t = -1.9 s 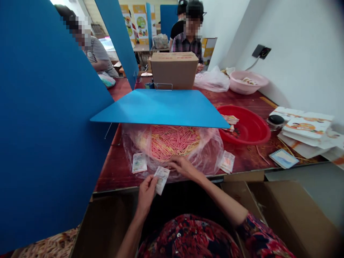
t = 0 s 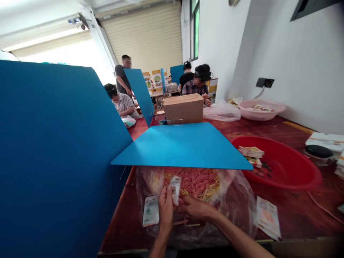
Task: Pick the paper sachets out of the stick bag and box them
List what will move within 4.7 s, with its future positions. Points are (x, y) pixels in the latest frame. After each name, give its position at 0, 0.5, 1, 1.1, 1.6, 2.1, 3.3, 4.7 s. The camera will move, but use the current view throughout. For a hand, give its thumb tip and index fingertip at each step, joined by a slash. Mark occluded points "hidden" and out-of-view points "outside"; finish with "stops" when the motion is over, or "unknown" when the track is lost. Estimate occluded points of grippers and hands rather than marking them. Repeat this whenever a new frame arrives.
small printed sachet: (175, 190) (164, 187) (163, 206) (160, 206) (180, 206) (178, 207) (178, 190) (179, 207)
small bunch of pink sticks: hidden (183, 181) (187, 136) (179, 164) hidden hidden (201, 189) (194, 208)
left hand: (172, 185)/(175, 192) (162, 184)/(165, 188) (157, 203)/(159, 205) (156, 201)/(159, 204) (177, 204)/(179, 206) (174, 204)/(175, 207) (174, 190)/(175, 190) (175, 208)/(176, 205)
right hand: (180, 212)/(180, 213) (182, 180)/(186, 185) (182, 137)/(185, 143) (177, 163)/(182, 167) (172, 217)/(171, 218) (177, 226)/(179, 228) (195, 188)/(196, 188) (193, 210)/(193, 212)

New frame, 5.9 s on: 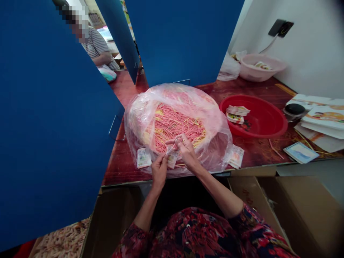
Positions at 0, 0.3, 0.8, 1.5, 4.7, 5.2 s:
small printed sachet: (172, 158) (170, 152) (173, 151) (244, 153) hidden hidden
stack of printed paper sachets: (238, 111) (238, 111) (238, 111) (238, 111) (160, 31) (175, 41)
left hand: (169, 155)/(170, 152) (166, 152)/(169, 150) (172, 152)/(171, 148) (154, 155)/(151, 154) unknown
right hand: (175, 139)/(175, 143) (172, 140)/(168, 144) (174, 143)/(176, 146) (245, 143)/(242, 147) (177, 57)/(167, 37) (186, 64)/(178, 49)

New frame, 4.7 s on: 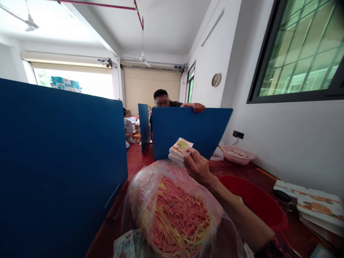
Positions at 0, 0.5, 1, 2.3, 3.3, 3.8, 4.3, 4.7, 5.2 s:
small printed sachet: hidden hidden (142, 249) outside outside (171, 219) (157, 239) (163, 246) (176, 250)
stack of printed paper sachets: (181, 150) (185, 152) (199, 171) (248, 200) stops
small bunch of yellow sticks: hidden hidden hidden hidden (201, 217) (175, 257) (186, 242) (187, 238) (185, 217)
right hand: (186, 157)/(182, 150) (190, 159)/(185, 152) (205, 178)/(201, 171) (189, 245)/(187, 245) (200, 219)/(198, 220) (168, 243)/(169, 243) (182, 240)/(182, 239) (186, 223)/(186, 221) (187, 202)/(187, 207)

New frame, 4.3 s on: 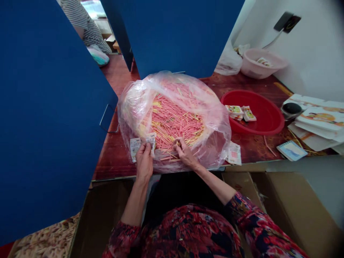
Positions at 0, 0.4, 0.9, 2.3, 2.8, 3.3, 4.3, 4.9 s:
small printed sachet: (150, 144) (157, 147) (169, 149) (172, 150) (235, 148) stops
small printed sachet: (135, 148) (135, 148) (135, 148) (135, 148) (138, 145) (137, 148) (153, 140) (147, 144)
small bunch of yellow sticks: (178, 144) (179, 141) (178, 130) hidden hidden hidden hidden hidden
small bunch of pink sticks: hidden hidden hidden hidden hidden hidden (172, 139) (171, 146)
left hand: (151, 140)/(151, 142) (157, 144)/(158, 143) (167, 147)/(166, 144) (176, 153)/(172, 148) (138, 147)/(132, 146) (133, 147)/(126, 145) (149, 137)/(149, 135) (145, 140)/(145, 140)
right hand: (175, 143)/(175, 142) (180, 132)/(180, 131) (182, 115)/(182, 120) (172, 145)/(173, 148) (245, 140)/(244, 142) (194, 134)/(192, 131) (169, 133)/(172, 135) (167, 141)/(172, 144)

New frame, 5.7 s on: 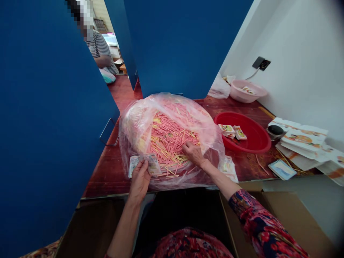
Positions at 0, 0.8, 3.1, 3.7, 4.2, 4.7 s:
small printed sachet: (152, 165) (161, 165) (162, 167) stops
small bunch of pink sticks: (185, 147) (178, 154) hidden (170, 144) (166, 155) (169, 156)
left hand: (149, 160)/(147, 158) (157, 161)/(155, 159) (158, 162)/(160, 167) (158, 164)/(160, 162) stops
right hand: (184, 149)/(183, 149) (178, 144)/(179, 148) (162, 155)/(168, 159) (174, 136)/(172, 143) (172, 145)/(170, 145) (174, 145)/(173, 150)

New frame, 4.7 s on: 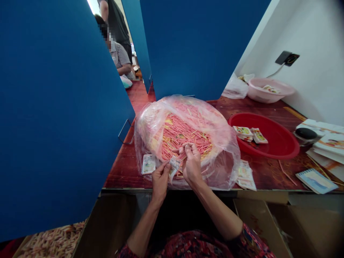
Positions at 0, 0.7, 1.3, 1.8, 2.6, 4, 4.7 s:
small printed sachet: (174, 168) (175, 171) (173, 161) (181, 171) (240, 172) (234, 169) (234, 169)
small bunch of pink and yellow sticks: hidden hidden hidden hidden hidden (181, 155) (176, 164)
left hand: (171, 164)/(171, 160) (172, 165)/(172, 161) (168, 161)/(166, 161) (179, 169)/(179, 167) (147, 162)/(143, 161) (139, 161)/(139, 159) unknown
right hand: (185, 145)/(184, 149) (181, 149)/(178, 153) (176, 161)/(179, 163) (182, 163)/(183, 168) (250, 159)/(256, 160) (182, 157)/(180, 155) (173, 162)/(175, 164)

